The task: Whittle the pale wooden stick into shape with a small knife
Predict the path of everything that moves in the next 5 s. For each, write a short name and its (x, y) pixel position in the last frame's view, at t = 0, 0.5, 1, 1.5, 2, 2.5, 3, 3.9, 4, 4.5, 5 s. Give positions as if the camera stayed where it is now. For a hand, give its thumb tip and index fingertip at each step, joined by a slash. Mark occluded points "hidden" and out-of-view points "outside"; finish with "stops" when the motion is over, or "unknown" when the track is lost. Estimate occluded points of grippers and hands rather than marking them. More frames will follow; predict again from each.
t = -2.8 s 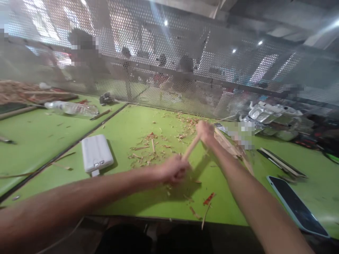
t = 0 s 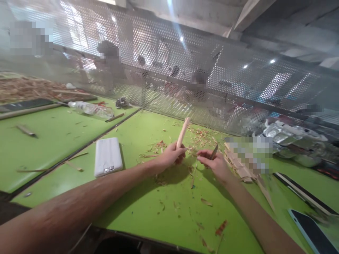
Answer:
pale wooden stick: (182, 135) (189, 138) (183, 145) (190, 152) stops
small knife: (215, 151) (206, 162) (218, 152) (213, 155) (206, 158) (204, 162) (207, 158) (206, 161) stops
thin wood strip: (192, 152) (191, 156) (199, 152) (193, 156) (191, 155) stops
left hand: (186, 149)/(184, 151) (185, 155)/(184, 153) (176, 153)/(175, 152) (186, 153)/(184, 159) (181, 153)/(180, 158) (183, 153)/(178, 157) (185, 153)/(185, 155) (187, 152)/(180, 156) (188, 152)/(180, 155) (187, 152)/(182, 156) (185, 152)/(180, 155)
right hand: (196, 157)/(196, 157) (193, 161)/(194, 164) (205, 154)/(205, 159) (199, 157)/(199, 161) (198, 158)/(196, 160) (195, 161)/(193, 162) (198, 157)/(196, 160) (197, 159)/(194, 160) stops

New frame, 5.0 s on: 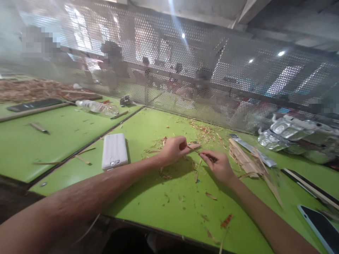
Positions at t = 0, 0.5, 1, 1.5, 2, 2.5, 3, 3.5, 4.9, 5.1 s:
left hand: (188, 148)/(184, 151) (189, 148)/(188, 150) (188, 150)/(187, 152) (190, 150)/(186, 152) (189, 150)/(185, 152) (188, 150)/(192, 153) (187, 151)/(187, 157) stops

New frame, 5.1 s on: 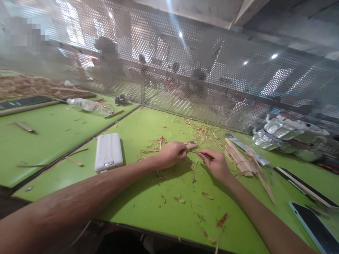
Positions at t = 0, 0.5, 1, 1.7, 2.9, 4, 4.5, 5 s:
small knife: (207, 156) (206, 157) (205, 158) (207, 155) (204, 157) (201, 158) stops
left hand: (184, 151)/(183, 157) (184, 150)/(183, 155) (183, 149)/(183, 155) (186, 149)/(187, 155) (184, 150)/(182, 157) (184, 152)/(196, 145) (186, 152)/(187, 157) (188, 149)/(185, 155)

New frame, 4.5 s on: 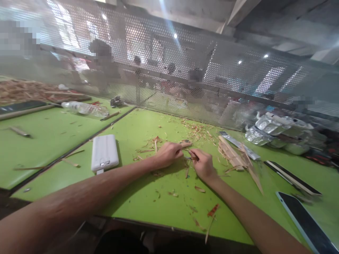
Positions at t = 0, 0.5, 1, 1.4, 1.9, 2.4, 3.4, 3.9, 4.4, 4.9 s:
left hand: (180, 150)/(182, 154) (182, 147)/(180, 152) (180, 149)/(185, 150) (180, 149)/(180, 153) (181, 149)/(189, 144) (182, 150)/(190, 144) (185, 151)/(186, 147) (180, 150)/(181, 154) (181, 153)/(191, 144) (184, 154)/(187, 155)

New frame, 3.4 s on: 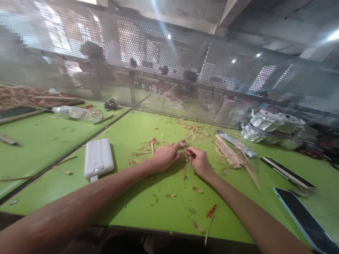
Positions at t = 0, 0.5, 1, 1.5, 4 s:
left hand: (182, 151)/(183, 147) (177, 150)/(178, 154) (178, 153)/(188, 144) (182, 155)/(185, 155) (181, 155)/(188, 145)
right hand: (185, 151)/(184, 153) (185, 152)/(183, 155) (184, 154)/(182, 156) (184, 155)/(184, 160) (185, 155)/(183, 159)

